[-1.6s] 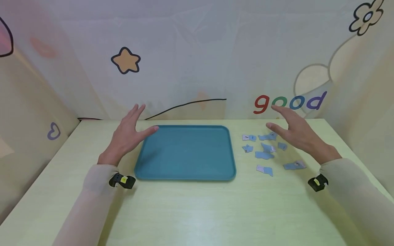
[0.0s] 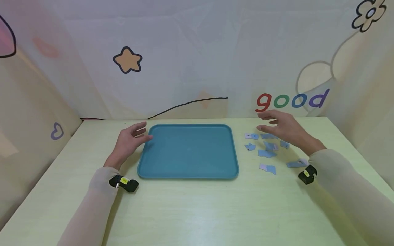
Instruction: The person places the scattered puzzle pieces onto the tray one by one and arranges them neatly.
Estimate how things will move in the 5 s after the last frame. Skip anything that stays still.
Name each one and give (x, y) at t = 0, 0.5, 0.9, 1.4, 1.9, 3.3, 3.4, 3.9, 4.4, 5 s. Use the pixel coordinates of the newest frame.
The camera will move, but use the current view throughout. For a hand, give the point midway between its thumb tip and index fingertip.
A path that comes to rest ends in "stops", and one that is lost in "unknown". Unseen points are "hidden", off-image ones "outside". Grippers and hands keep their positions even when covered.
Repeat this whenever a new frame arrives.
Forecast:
pink and blue puzzle piece: (251, 136) (251, 136) (251, 136) (251, 136) (251, 136) (250, 135) (250, 135) (250, 133) (244, 130) (224, 125)
right hand: (256, 122) (254, 125) (253, 126) (252, 129) (250, 134) (250, 135) (250, 135) (250, 135) (245, 132) (227, 127)

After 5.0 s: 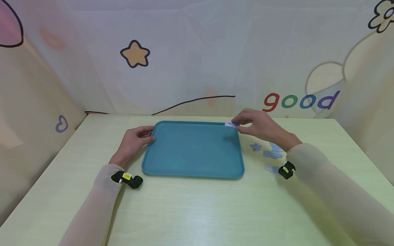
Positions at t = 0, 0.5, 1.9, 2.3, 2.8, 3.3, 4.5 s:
pink and blue puzzle piece: (231, 124) (212, 123) (176, 124) (169, 125) (167, 127) (167, 128) (167, 130)
right hand: (234, 126) (217, 124) (183, 124) (175, 126) (173, 127) (173, 128) (178, 127)

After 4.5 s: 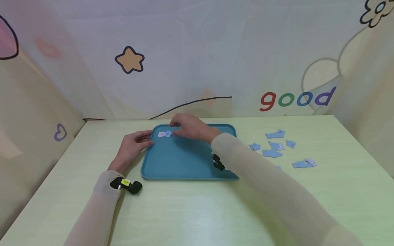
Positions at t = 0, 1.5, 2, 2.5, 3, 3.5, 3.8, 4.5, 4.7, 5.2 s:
long jagged blue puzzle piece: (276, 135) (276, 135) (276, 135) (276, 135) (275, 135) (274, 134) (274, 134) (273, 133) (271, 131) (260, 124)
right hand: (175, 130) (243, 129) (265, 126) (274, 130) (274, 133) (275, 134) (276, 135) (274, 136) (272, 133) (262, 127)

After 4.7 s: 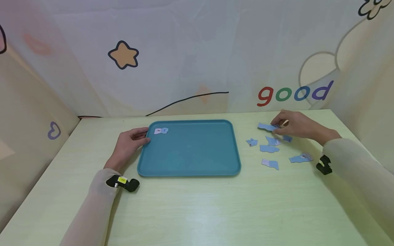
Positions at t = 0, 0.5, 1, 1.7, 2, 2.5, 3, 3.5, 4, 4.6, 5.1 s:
long jagged blue puzzle piece: (268, 127) (258, 120) (239, 118) (216, 120) (208, 120) (197, 122) (189, 124) (184, 127) (181, 130) stops
right hand: (269, 129) (259, 123) (242, 121) (221, 123) (214, 123) (204, 124) (195, 125) (191, 127) (188, 129) (188, 128) (199, 124)

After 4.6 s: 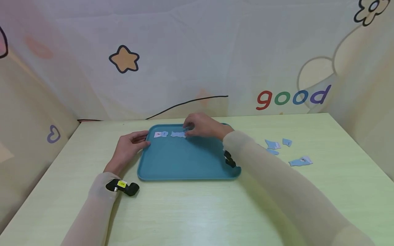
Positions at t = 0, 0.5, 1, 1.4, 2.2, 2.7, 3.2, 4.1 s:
right hand: (188, 131) (199, 127) (216, 129) (232, 130) (260, 134) (266, 139) (266, 146) (265, 151)

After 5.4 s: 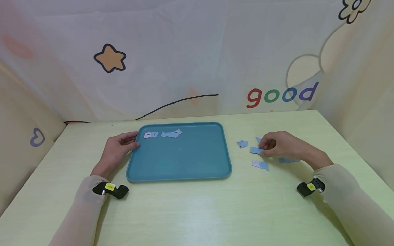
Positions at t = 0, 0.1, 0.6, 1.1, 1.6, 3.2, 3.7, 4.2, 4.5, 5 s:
plain blue puzzle piece: (258, 150) (258, 150) (257, 147) (251, 139) (236, 132) (195, 130) (194, 132) stops
right hand: (258, 151) (258, 151) (257, 147) (251, 139) (237, 133) (198, 131) (197, 131) (195, 132) (195, 132) (200, 131)

